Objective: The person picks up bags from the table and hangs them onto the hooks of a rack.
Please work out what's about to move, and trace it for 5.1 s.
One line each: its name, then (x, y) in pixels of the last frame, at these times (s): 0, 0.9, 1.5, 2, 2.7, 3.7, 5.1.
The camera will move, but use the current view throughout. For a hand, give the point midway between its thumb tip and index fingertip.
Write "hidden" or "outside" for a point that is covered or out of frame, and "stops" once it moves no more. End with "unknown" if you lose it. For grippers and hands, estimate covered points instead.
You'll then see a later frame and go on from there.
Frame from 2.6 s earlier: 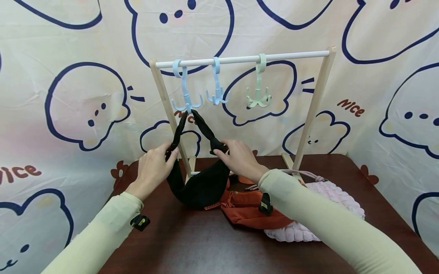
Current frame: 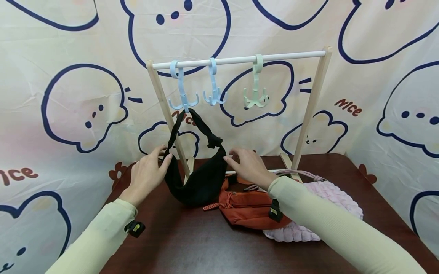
left hand: (164, 150) (160, 153) (159, 161) (159, 164) (160, 166) (164, 171) (184, 181)
right hand: (222, 156) (226, 162) (229, 166) (229, 171) (233, 175) (240, 178) (246, 186)

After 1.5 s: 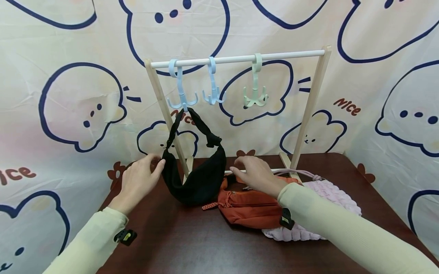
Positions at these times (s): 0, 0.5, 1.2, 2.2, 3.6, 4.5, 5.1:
left hand: (158, 160) (158, 164) (159, 166) (163, 170) (183, 181) (195, 189) (203, 194)
right hand: (228, 166) (229, 171) (232, 174) (239, 177) (245, 185) (248, 189) (250, 194)

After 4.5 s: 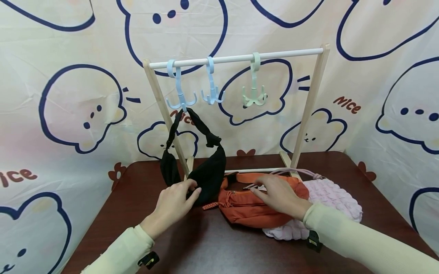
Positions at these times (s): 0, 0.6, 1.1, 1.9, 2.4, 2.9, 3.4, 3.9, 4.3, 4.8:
left hand: (195, 189) (203, 193) (210, 197) (219, 195) (218, 190) (215, 184) (214, 182) (216, 182) (220, 180) (221, 178)
right hand: (248, 189) (250, 193) (251, 194) (251, 195) (252, 194) (251, 190) (256, 184) (263, 179) (269, 176) (276, 172)

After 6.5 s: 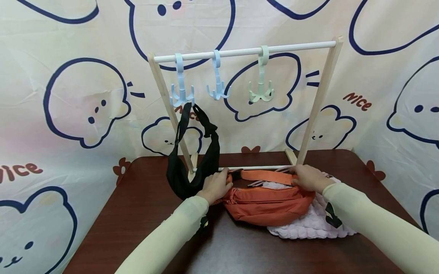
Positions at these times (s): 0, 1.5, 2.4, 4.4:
left hand: (227, 177) (228, 180) (229, 186) (230, 188)
right hand: (286, 178) (285, 186) stops

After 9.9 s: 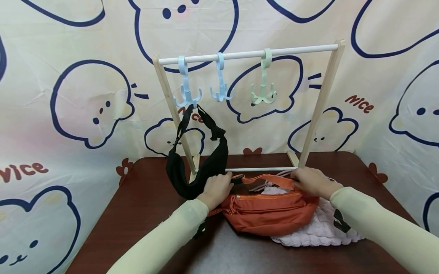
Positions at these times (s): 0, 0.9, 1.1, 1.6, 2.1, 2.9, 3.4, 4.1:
left hand: (227, 183) (226, 182) (227, 181) (228, 178) (227, 176) (228, 174) (228, 173) (230, 171)
right hand: (287, 185) (289, 181) (288, 180) (289, 178) (291, 178) (291, 175) (292, 174) (293, 171)

